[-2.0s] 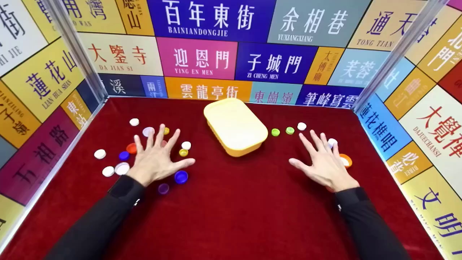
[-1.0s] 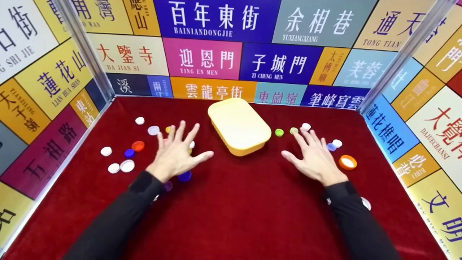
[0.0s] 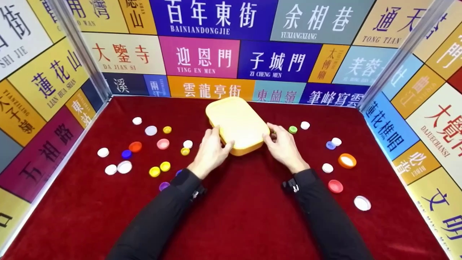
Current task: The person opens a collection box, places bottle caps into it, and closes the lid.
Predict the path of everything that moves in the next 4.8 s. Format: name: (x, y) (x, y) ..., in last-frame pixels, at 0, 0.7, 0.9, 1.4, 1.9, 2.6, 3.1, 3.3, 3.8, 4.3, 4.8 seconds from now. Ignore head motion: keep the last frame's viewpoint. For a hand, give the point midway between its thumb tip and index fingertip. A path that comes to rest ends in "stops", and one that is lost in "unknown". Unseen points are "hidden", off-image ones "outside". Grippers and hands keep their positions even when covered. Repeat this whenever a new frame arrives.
yellow plastic box: (238, 132) (239, 136) (240, 139) (242, 146) (242, 154) (243, 167) (242, 169) (243, 169) (243, 170) stops
yellow plastic lid: (238, 123) (239, 127) (239, 131) (241, 138) (242, 146) (243, 158) (242, 160) (242, 161) (243, 163) stops
left hand: (230, 129) (226, 131) (227, 134) (228, 142) (226, 148) (223, 158) (224, 150) (226, 138) (224, 134) (216, 143) (206, 153)
right hand: (270, 125) (269, 132) (270, 135) (271, 144) (270, 152) (269, 165) (268, 167) (268, 168) (271, 169) (278, 163) (280, 155)

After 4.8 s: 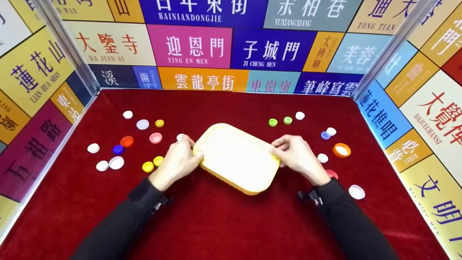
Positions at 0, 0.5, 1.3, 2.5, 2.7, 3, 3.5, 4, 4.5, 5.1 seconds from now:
yellow plastic lid: (236, 157) (238, 156) (238, 155) (239, 152) (240, 151) (241, 148) (250, 136) (247, 117) (245, 94) (243, 110)
left hand: (201, 146) (200, 162) (206, 152) (210, 147) (210, 145) (206, 143) (208, 149) stops
right hand: (275, 146) (271, 134) (257, 168) (256, 170) (257, 168) (259, 160) (268, 144) (273, 117) (269, 97) (266, 109)

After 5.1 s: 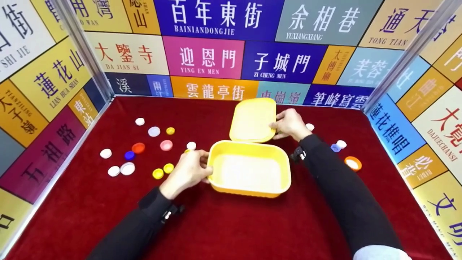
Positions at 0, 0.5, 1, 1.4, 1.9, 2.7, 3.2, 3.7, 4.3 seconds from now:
large white bottle cap: (370, 208) (370, 208) (370, 208) (370, 208) (370, 208) (368, 204) (367, 191) (337, 171) (281, 161)
right hand: (276, 120) (279, 124) (287, 121) (314, 131) (354, 170) (368, 199) (364, 186) (334, 165) (280, 158)

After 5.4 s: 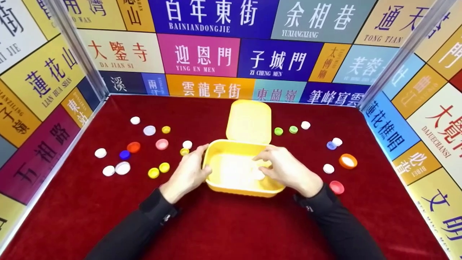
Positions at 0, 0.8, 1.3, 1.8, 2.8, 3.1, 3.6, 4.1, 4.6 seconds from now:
orange bottle cap with white centre: (348, 161) (348, 161) hidden hidden (344, 149) (337, 144) (312, 139) (279, 150) (254, 170)
right hand: (261, 161) (299, 138) (329, 137) (341, 149) (341, 148) (334, 141) (309, 134) (277, 147) (254, 168)

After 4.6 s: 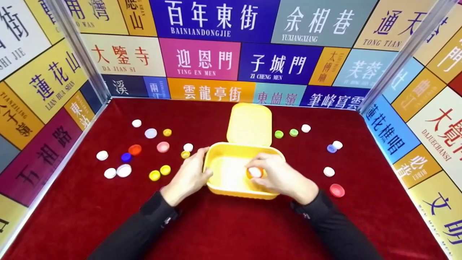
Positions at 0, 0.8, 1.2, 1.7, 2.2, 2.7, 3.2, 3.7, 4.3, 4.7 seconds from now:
orange bottle cap with white centre: (254, 173) (247, 180) stops
right hand: (254, 171) (251, 170) (255, 163) (274, 144) (311, 132) (334, 137) (338, 147) (340, 149) (342, 147) (336, 141)

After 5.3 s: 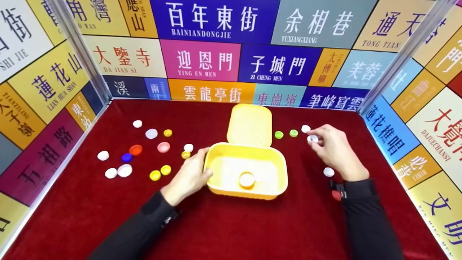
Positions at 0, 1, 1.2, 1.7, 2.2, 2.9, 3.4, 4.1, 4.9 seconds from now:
small white bottle cap: (313, 139) (268, 164) (266, 170) (273, 186) stops
right hand: (312, 135) (267, 162) (265, 168) (265, 175) (266, 169) (268, 161) (280, 148) (310, 137) (327, 146)

